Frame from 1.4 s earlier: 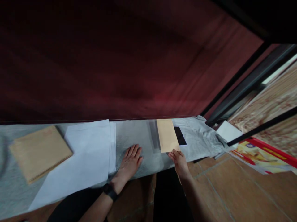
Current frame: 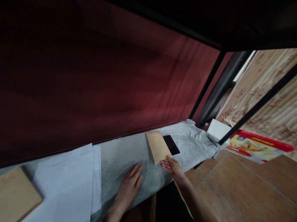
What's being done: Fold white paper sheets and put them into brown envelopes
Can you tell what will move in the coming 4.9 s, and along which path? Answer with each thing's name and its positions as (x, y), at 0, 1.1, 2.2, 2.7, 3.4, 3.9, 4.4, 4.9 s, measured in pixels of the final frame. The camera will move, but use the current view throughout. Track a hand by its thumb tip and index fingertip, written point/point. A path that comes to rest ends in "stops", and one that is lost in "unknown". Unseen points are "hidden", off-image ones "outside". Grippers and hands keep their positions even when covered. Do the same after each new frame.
left hand: (140, 176)/(143, 166) (157, 163)/(156, 156) (157, 164)/(156, 158) (157, 165)/(157, 158) (161, 173)/(160, 163) (163, 177)/(163, 165) (165, 179)/(163, 165) (117, 185)/(116, 168)
right hand: (165, 156)/(165, 161) (166, 161)/(166, 161) (162, 166)/(159, 159) (160, 153)/(157, 147) (159, 156)/(157, 148) (165, 169)/(162, 158) stops

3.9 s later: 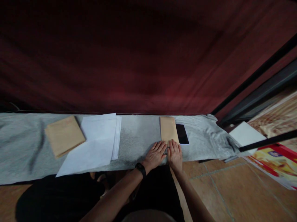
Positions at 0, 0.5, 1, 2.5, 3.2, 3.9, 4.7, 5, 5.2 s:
white paper sheet: hidden hidden hidden (115, 137) (140, 140) stops
left hand: (166, 156)/(168, 147) (167, 158)/(168, 147) (129, 148)/(130, 136) (111, 158)/(116, 153) (137, 161)/(142, 159) (141, 161)/(141, 155) (145, 132)/(144, 125) (139, 129)/(135, 123) (138, 131)/(134, 125)
right hand: (169, 151)/(169, 142) (170, 149)/(169, 140) (169, 150)/(168, 141) (169, 150)/(168, 141) (160, 153)/(160, 142) (159, 159)/(150, 148) stops

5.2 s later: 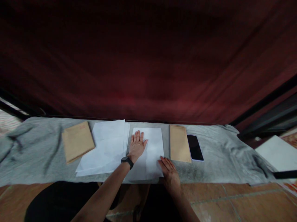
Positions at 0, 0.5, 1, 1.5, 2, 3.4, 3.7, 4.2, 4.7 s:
left hand: (146, 141)/(143, 133) (150, 163)/(151, 152) (141, 173)/(150, 163) (144, 174)/(149, 163) (146, 177)/(147, 162) (147, 166)/(146, 154) (143, 164)/(139, 152) (147, 155)/(145, 145) (145, 151)/(144, 141)
right hand: (166, 176)/(158, 162) (166, 176)/(159, 162) (167, 172)/(159, 157) (155, 168)/(154, 156) (153, 170)/(153, 159) (155, 170)/(156, 159) (155, 170)/(156, 159) (155, 162)/(155, 152) (148, 151)/(149, 142)

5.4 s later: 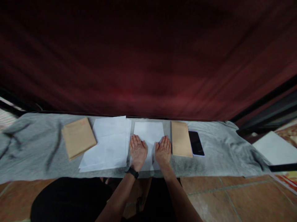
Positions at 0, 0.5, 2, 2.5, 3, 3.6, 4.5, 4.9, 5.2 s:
left hand: (142, 143)/(137, 135) (150, 138)/(150, 131) (141, 131)/(139, 126) (138, 174)/(144, 161) (136, 171)/(144, 164) (130, 167)/(133, 164) (133, 146)/(132, 153) (134, 145)/(133, 150) (135, 142)/(134, 146)
right hand: (158, 144)/(164, 138) (154, 140)/(156, 133) (159, 133)/(161, 127) (160, 171)/(158, 158) (161, 171)/(158, 159) (167, 166)/(163, 165) (165, 153)/(165, 149) (165, 150)/(166, 145) (165, 148)/(165, 144)

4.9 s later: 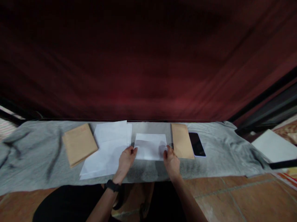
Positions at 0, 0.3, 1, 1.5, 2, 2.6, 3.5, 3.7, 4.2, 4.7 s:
left hand: (136, 148)/(135, 154) (137, 146)/(136, 149) (137, 144)/(135, 145) (137, 143)/(135, 144) (137, 143)/(134, 143) (153, 155)/(154, 146) (155, 156)/(154, 146) (155, 156)/(154, 146) (153, 156)/(154, 146) (154, 151)/(153, 142)
right hand: (167, 152)/(167, 147) (167, 151)/(167, 146) (164, 155)/(165, 149) (159, 160)/(158, 150) (158, 161)/(159, 152) (159, 161)/(159, 151) (159, 161)/(159, 152) (159, 162)/(159, 153) (156, 164)/(155, 154) (159, 166)/(161, 156)

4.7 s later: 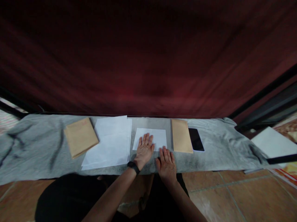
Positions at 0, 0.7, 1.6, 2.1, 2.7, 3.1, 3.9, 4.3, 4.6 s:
left hand: (153, 145)/(152, 136) (144, 139)/(140, 132) (136, 147)/(137, 140) (137, 151)/(139, 142) (152, 151)/(152, 142) (152, 147)/(151, 139) (148, 149)/(149, 140) stops
right hand: (158, 159)/(160, 149) (158, 159)/(160, 149) (159, 160)/(160, 149) (156, 161)/(156, 151) (158, 161)/(158, 152) (158, 161)/(158, 151) (152, 141)/(152, 133) (159, 143)/(162, 135) (156, 156)/(155, 147)

